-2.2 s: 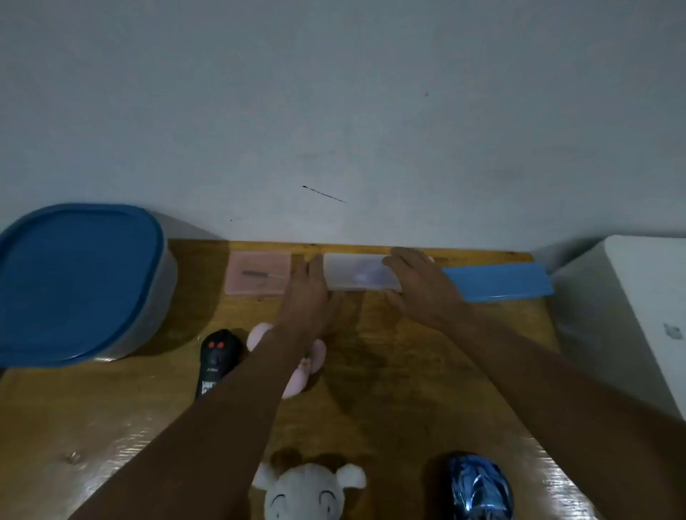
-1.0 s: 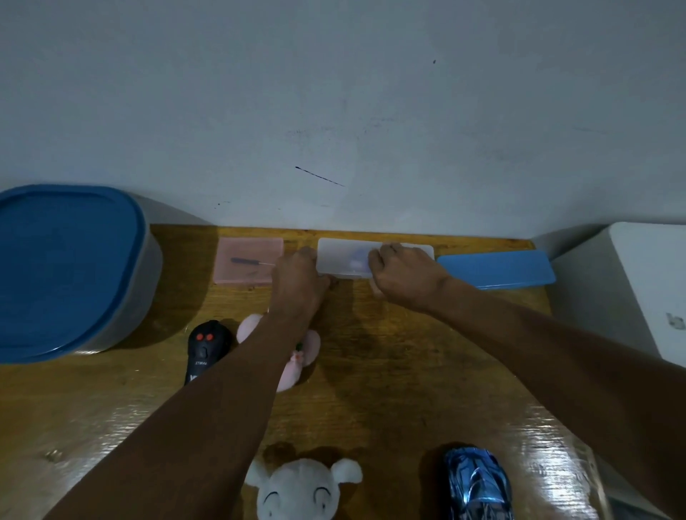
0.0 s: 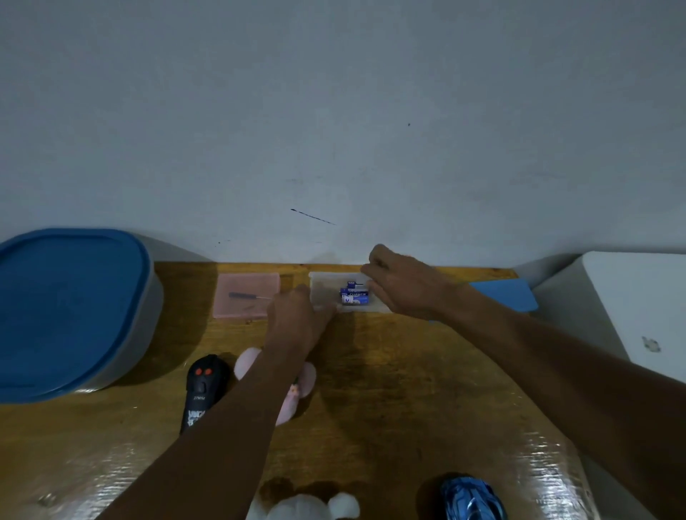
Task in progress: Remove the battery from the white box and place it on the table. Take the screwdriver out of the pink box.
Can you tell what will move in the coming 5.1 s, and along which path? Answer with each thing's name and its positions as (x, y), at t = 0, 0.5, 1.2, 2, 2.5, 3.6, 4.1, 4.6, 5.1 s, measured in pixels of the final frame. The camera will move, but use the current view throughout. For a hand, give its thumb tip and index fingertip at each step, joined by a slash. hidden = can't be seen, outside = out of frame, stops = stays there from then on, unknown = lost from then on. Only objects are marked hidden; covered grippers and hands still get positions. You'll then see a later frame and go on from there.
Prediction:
bunch of blue batteries: (355, 294) (355, 294) hidden hidden (368, 357) (379, 353) stops
left hand: (338, 302)/(318, 295) (332, 298)/(318, 287) (323, 295)/(315, 285) (326, 297)/(317, 281) (328, 295)/(315, 280) (326, 298)/(319, 287) (328, 298)/(320, 287) (326, 293)/(322, 301) (324, 293)/(308, 272)
right hand: (367, 284)/(365, 271) (399, 273)/(382, 258) (338, 296)/(347, 291) (342, 275)/(348, 289) (345, 352)/(359, 346) (413, 271)/(415, 271) (415, 271)/(414, 262) (398, 305)/(413, 285) (420, 330)/(414, 303)

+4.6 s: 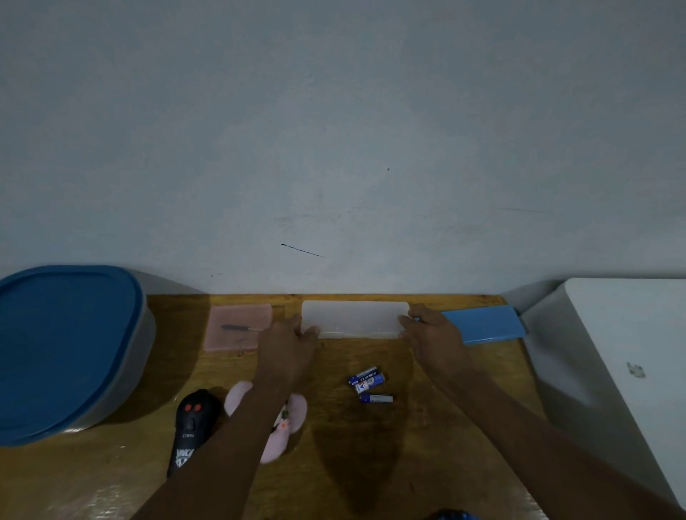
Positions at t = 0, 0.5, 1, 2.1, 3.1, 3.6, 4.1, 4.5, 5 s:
left hand: (315, 323)/(312, 331) (314, 323)/(298, 303) (314, 320)/(300, 297) (214, 354)/(222, 335) (212, 348)/(214, 353) (213, 332)/(217, 337) (206, 340)/(208, 355) (201, 338)/(195, 360) (199, 341)/(196, 359)
right hand: (387, 334)/(402, 314) (410, 358)/(404, 331) (398, 325)/(394, 307) (257, 351)/(258, 324) (250, 339)/(256, 326) (244, 288)/(261, 284) (257, 291)/(258, 290) (245, 322)/(243, 329) (231, 323)/(239, 315)

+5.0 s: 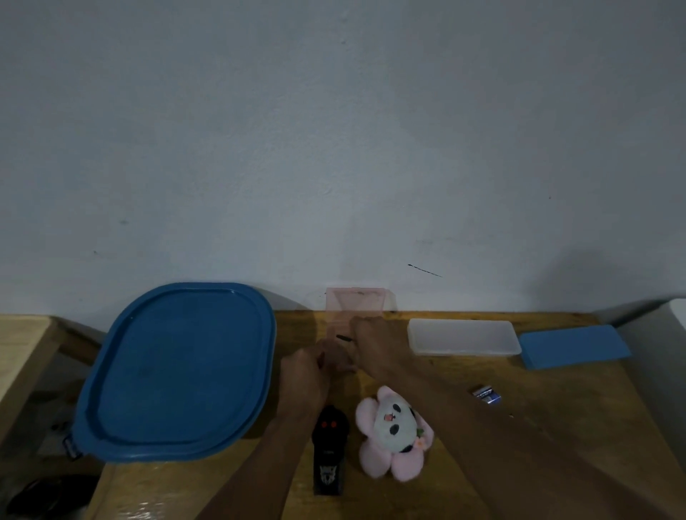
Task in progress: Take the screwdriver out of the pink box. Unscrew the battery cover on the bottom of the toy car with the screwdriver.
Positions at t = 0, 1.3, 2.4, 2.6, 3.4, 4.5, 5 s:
small black screwdriver: (348, 339) outside outside outside outside outside outside
left hand: (320, 357)/(326, 376) outside outside outside outside outside outside
right hand: (347, 339)/(351, 331) outside outside outside outside outside outside

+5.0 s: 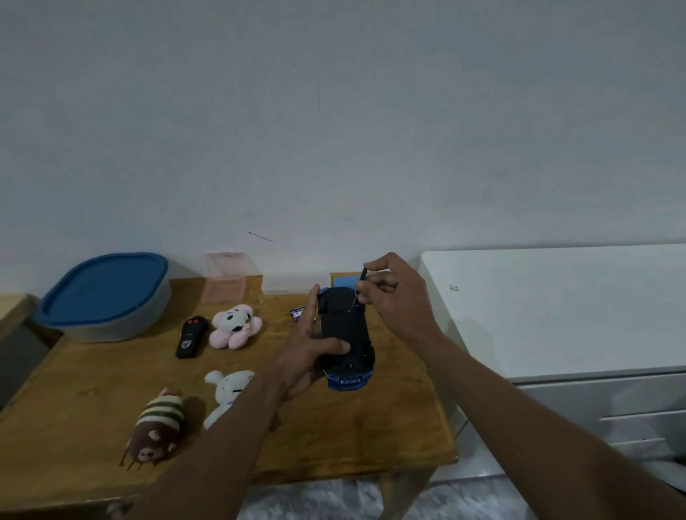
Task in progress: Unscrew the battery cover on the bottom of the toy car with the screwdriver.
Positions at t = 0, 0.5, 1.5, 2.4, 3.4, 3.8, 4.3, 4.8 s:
left hand: (348, 354)/(328, 287) (354, 367)/(334, 293) (354, 368)/(328, 287) (352, 367)/(328, 289) (352, 366)/(325, 291) (349, 366)/(324, 290) stops
right hand: (360, 282)/(368, 273) (366, 284)/(371, 273) (359, 284)/(364, 274) (351, 282)/(354, 274) (352, 283)/(351, 264) (354, 279)/(351, 261) (355, 278)/(350, 256) (344, 282)/(349, 274)

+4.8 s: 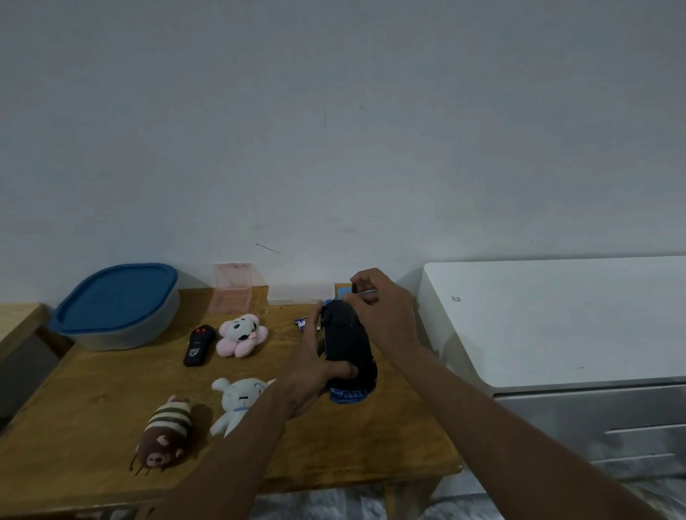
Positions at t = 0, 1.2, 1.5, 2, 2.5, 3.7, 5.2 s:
small black screwdriver: (363, 292) (388, 374) (419, 391) (427, 406) (428, 407) hidden (428, 429)
blue toy car: (348, 351) (354, 417) (369, 417) (389, 413) (386, 414) (321, 385) (348, 401)
black battery cover: (347, 343) (356, 410) (368, 414) (384, 414) (381, 415) (324, 373) (406, 405)
left hand: (354, 378)/(329, 303) (358, 449)/(339, 366) (375, 446)/(356, 371) (396, 440)/(371, 369) (391, 441)/(370, 372) (325, 414)/(305, 333) (348, 432)/(334, 355)
right hand: (349, 290)/(353, 282) (390, 364)/(391, 351) (416, 398)/(421, 392) (427, 418)/(427, 420) (422, 415)/(425, 417) (323, 364)/(313, 346) (419, 380)/(403, 386)

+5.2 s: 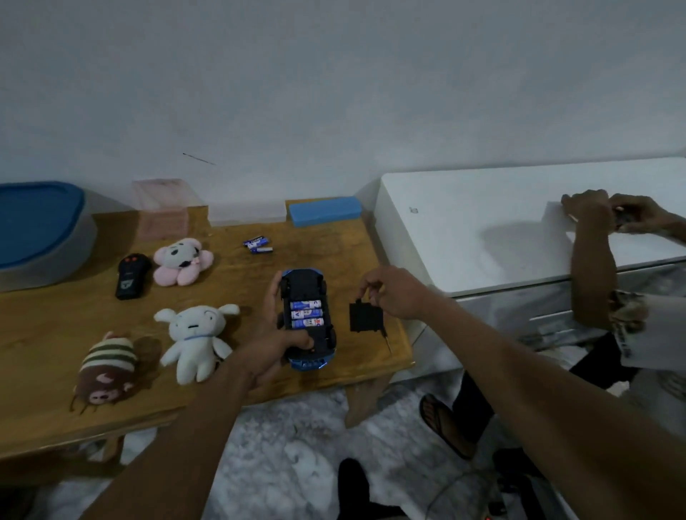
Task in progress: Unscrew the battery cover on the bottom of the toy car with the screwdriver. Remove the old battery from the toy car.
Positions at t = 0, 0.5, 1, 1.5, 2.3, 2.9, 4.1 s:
blue toy car: (307, 319) (325, 320) (316, 317) (286, 314) (272, 320) (307, 308) (316, 297)
black battery cover: (366, 316) (365, 343) stops
blue AA battery: (305, 305) (324, 307) (315, 303) (283, 297) (263, 301) hidden hidden
blue AA battery: (307, 313) (325, 315) (316, 311) (285, 307) (272, 313) (306, 300) (334, 264)
blue AA battery: (308, 323) (327, 323) (317, 320) (288, 316) (273, 323) (307, 311) (316, 299)
left hand: (308, 348)/(288, 275) (328, 347)/(308, 281) (319, 346)/(296, 276) (292, 342)/(263, 266) (279, 351)/(248, 267) (308, 337)/(289, 259) (318, 325)/(302, 254)
right hand: (378, 293)/(362, 300) (379, 320)/(361, 322) (372, 284)/(359, 289) (303, 286)/(304, 299) (269, 294)/(281, 291) (309, 275)/(307, 277) (330, 243)/(321, 246)

